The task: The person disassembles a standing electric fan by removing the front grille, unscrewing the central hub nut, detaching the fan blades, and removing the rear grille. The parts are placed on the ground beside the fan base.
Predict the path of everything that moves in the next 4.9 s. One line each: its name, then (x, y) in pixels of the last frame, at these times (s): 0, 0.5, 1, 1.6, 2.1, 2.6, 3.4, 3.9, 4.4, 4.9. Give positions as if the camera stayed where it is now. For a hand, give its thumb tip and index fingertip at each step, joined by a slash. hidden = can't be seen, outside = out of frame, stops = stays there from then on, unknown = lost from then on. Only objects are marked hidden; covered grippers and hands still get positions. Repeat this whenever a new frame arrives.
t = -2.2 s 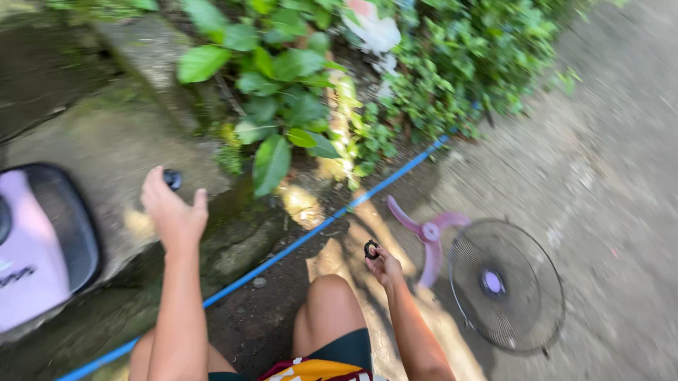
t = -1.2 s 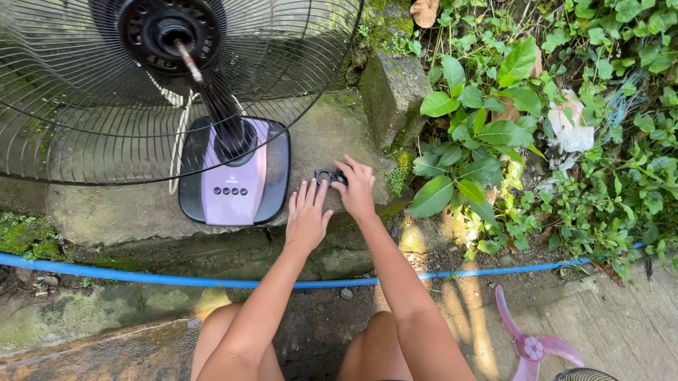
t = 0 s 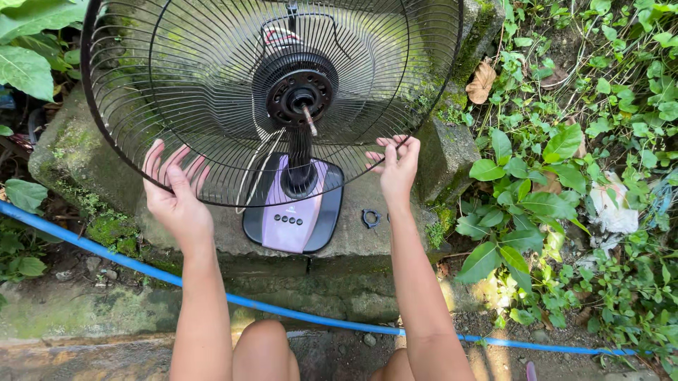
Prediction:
black rear fan grille: (281, 90) (283, 104) (349, 175) outside outside outside outside stops
fan stand with motor and purple base: (299, 169) (299, 169) (299, 169) (299, 169) (299, 169) (299, 169) (299, 169) (299, 169) (299, 169) (315, 184)
left hand: (171, 166)/(157, 145) (171, 178)/(158, 160) (249, 221)/(241, 207) (455, 270)/(463, 243) (447, 282)/(455, 250) unknown
right hand: (391, 145)/(396, 141) (397, 155)/(403, 150) (452, 220)/(460, 203) outside outside outside outside outside outside outside

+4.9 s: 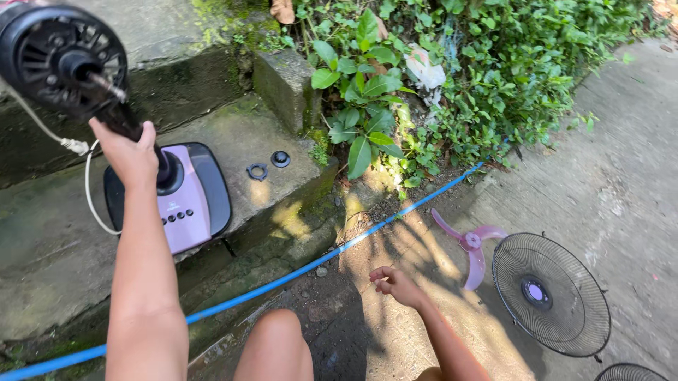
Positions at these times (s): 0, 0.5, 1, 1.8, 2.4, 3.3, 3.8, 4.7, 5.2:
fan stand with motor and purple base: (154, 161) (175, 170) (158, 150) (156, 137) (149, 143) (135, 139) (153, 141) (150, 142) (147, 139)
left hand: (148, 126)/(106, 112) (183, 138)/(157, 126) (159, 117)/(119, 107) (163, 113)/(114, 109) (152, 124)/(109, 95) (69, 87)/outside (151, 121)/(91, 90) (143, 117)/(107, 99) (148, 107)/(123, 99)
right hand: (377, 282)/(372, 276) (368, 279)/(363, 273) (238, 335)/(273, 315) (214, 146)/(232, 142) (113, 118)/(149, 45) (113, 108)/(141, 40) (154, 142)/(151, 106) (155, 146)/(146, 109) (151, 124)/(149, 98)

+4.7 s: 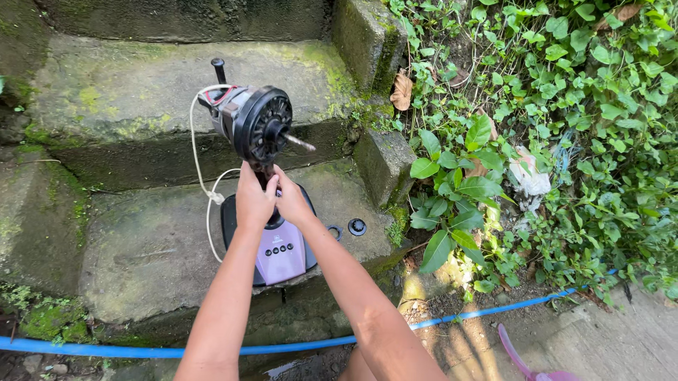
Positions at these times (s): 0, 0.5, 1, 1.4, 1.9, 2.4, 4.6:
left hand: (275, 177)/(255, 157) (281, 169)/(266, 159) (291, 175)/(268, 157) (289, 172)/(264, 164) (259, 237)/(236, 221) (245, 256)/(218, 242) (428, 334)/(429, 309)
right hand: (270, 196)/(274, 165) (275, 179)/(280, 157) (291, 216)/(297, 184) (377, 286)/(373, 269) (352, 291)/(351, 276) (289, 269)/(304, 242) outside

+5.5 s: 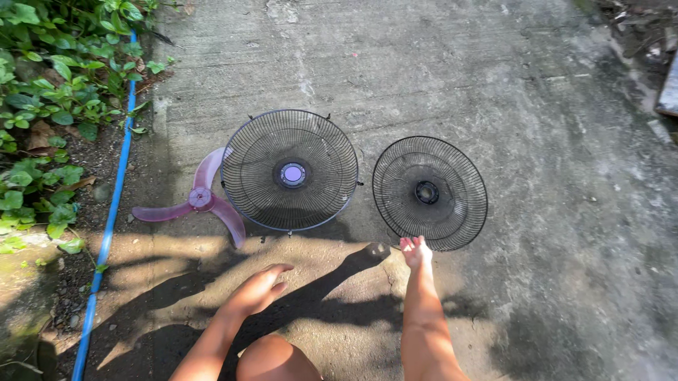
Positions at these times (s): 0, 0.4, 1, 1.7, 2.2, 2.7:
black rear fan grille: (428, 193) (426, 188) (451, 206) (128, 282) outside hidden
left hand: (285, 285)/(292, 267) (290, 276)/(297, 259) (267, 293)/(272, 270) outside unknown
right hand: (423, 220)/(410, 223) (421, 225)/(416, 230) (429, 250)/(424, 243) (233, 326)/(209, 310) outside outside

